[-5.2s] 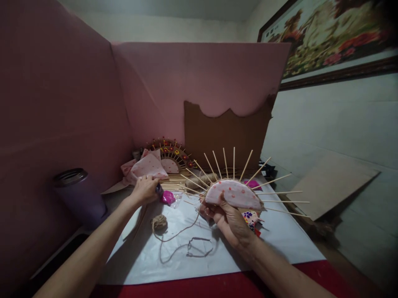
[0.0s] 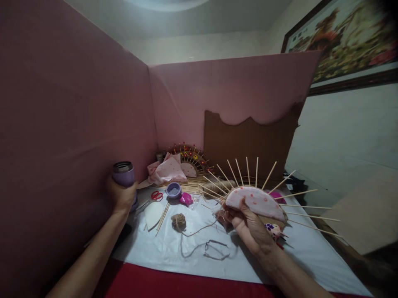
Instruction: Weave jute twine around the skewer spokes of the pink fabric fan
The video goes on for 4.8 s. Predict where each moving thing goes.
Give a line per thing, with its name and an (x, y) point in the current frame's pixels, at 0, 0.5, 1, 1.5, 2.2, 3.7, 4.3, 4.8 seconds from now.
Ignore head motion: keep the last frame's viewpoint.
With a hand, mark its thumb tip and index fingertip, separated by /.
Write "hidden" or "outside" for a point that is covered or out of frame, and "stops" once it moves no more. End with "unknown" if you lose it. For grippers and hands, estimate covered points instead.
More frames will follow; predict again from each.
pink fabric fan with skewer spokes: (255, 203) (255, 202) (255, 202) (254, 201) (255, 202) (255, 200) (254, 199) (246, 201)
purple tumbler lid: (173, 191) (173, 191) (176, 190) (177, 184) (125, 152) (117, 164) stops
right hand: (238, 200)/(235, 199) (239, 199)/(234, 199) (239, 199)/(235, 199) (241, 198)/(234, 199) (238, 201)/(235, 200) (241, 198)/(235, 198) (243, 198)/(234, 199) (236, 201)/(224, 203)

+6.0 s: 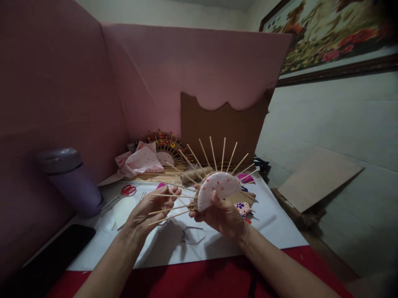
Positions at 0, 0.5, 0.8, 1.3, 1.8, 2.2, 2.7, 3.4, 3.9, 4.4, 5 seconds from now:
pink fabric fan with skewer spokes: (218, 188) (219, 188) (216, 189) (216, 189) (212, 191) (211, 191) (218, 183) (217, 184) (213, 190) stops
left hand: (172, 191)/(172, 190) (189, 208)/(189, 200) (194, 209)/(192, 207) (192, 208)/(191, 208) (191, 205)/(188, 213) (191, 202)/(182, 211) (174, 198)/(171, 201) (169, 190)/(165, 194) (181, 198)/(177, 202) (188, 203)/(183, 205) (191, 204)/(186, 208)
right hand: (214, 190)/(197, 191) (215, 189)/(199, 188) (212, 191)/(200, 197) (212, 190)/(200, 200) (209, 193)/(197, 202) (204, 197)/(197, 199) (211, 188)/(204, 189) (207, 191)/(203, 193) (207, 199)/(198, 198) (202, 204)/(192, 204) (203, 203)/(195, 201)

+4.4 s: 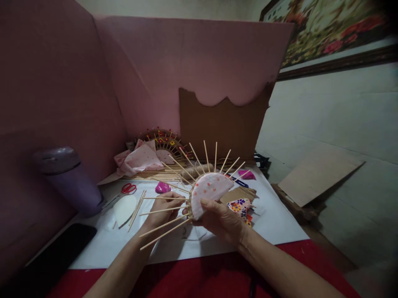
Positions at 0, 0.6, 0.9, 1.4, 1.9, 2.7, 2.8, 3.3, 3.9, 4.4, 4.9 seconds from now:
left hand: (188, 200)/(183, 203) (191, 201)/(187, 205) (187, 197)/(183, 201) (181, 199)/(180, 191) (192, 208)/(190, 194) (193, 207)/(191, 197) (190, 203)/(190, 198) (190, 201)/(188, 197) (189, 200)/(188, 199) (176, 194)/(170, 199) (156, 180)/(150, 192)
right hand: (203, 201)/(193, 201) (203, 200)/(195, 198) (203, 198)/(194, 198) (203, 198)/(196, 199) (206, 190)/(203, 192) (205, 195)/(200, 195) (205, 196)/(200, 197) (203, 198)/(196, 199) (202, 199)/(197, 198) (205, 195)/(198, 194) (203, 195)/(198, 195)

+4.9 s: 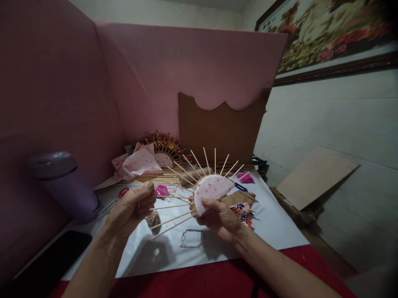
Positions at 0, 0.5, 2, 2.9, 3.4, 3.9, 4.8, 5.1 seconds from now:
pink fabric fan with skewer spokes: (211, 190) (208, 194) (202, 207) (206, 199) stops
left hand: (155, 185)/(148, 197) (159, 191)/(154, 193) (183, 203)/(180, 210) (190, 209)/(192, 199) (190, 214)/(192, 210) (189, 208)/(191, 208) (191, 212)/(194, 206) (190, 207)/(190, 208)
right hand: (203, 200)/(198, 200) (201, 206)/(196, 208) (198, 225)/(188, 224) (202, 215)/(193, 215) (207, 219)/(194, 221) (206, 219)/(196, 222) (208, 218)/(193, 217) (207, 220)/(195, 219)

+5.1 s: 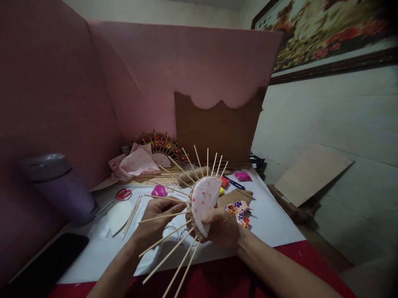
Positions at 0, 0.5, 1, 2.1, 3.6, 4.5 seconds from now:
left hand: (187, 206)/(187, 208) (151, 186)/(150, 190) (143, 189)/(144, 182) (152, 189)/(150, 188) (184, 213)/(184, 203) (186, 206)/(187, 204)
right hand: (204, 220)/(193, 219) (205, 217)/(195, 216) (202, 213)/(194, 211) (200, 215)/(194, 211) (206, 229)/(191, 223) (203, 197)/(190, 204)

